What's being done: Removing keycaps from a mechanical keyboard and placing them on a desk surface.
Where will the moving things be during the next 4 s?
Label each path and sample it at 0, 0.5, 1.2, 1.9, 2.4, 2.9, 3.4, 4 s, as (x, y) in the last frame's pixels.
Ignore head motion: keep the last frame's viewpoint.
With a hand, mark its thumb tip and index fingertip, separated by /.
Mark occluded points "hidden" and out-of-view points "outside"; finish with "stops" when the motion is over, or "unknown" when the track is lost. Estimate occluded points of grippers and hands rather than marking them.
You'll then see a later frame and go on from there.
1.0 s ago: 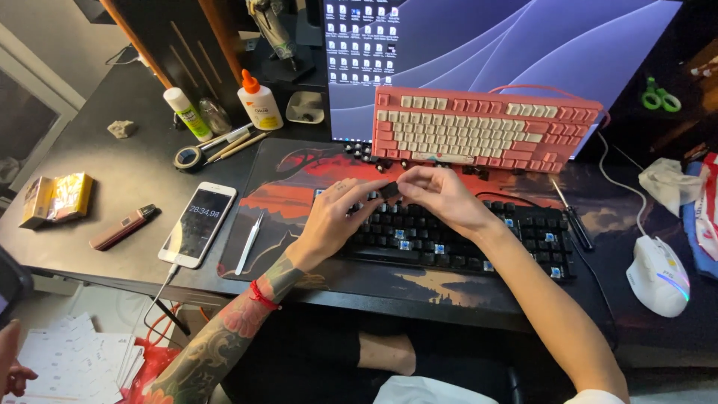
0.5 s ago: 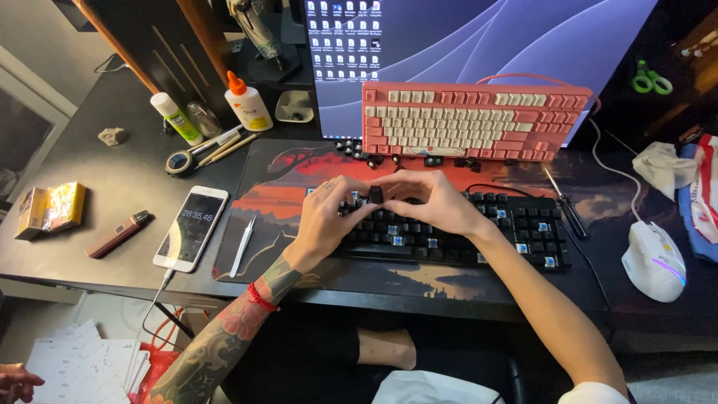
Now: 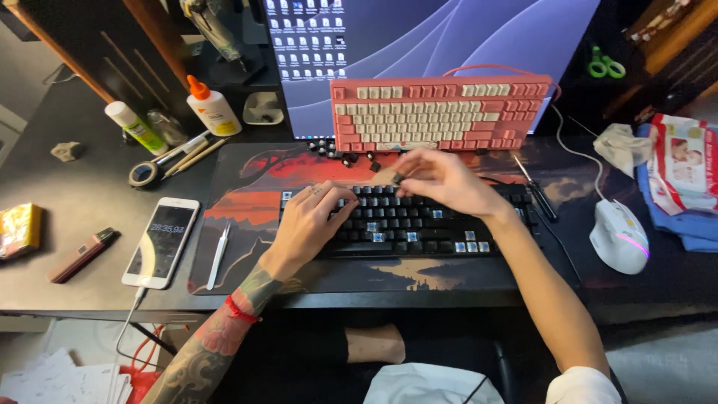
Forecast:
black keycap: (397, 180) (440, 211) (438, 210) hidden hidden hidden hidden hidden
left hand: (356, 200)/(352, 199) (359, 207)/(359, 205) (360, 208)/(357, 208) (358, 206)/(356, 208) (350, 199)/(346, 204) (348, 201)/(347, 203) (348, 202)/(348, 204) (345, 193)/(345, 185)
right hand: (403, 186)/(389, 164) (447, 213)/(438, 202) (444, 210)/(442, 210) (431, 220)/(434, 216) (435, 214)/(444, 223) (373, 169)/(367, 161) (364, 164)/(358, 141) (358, 160)/(355, 151)

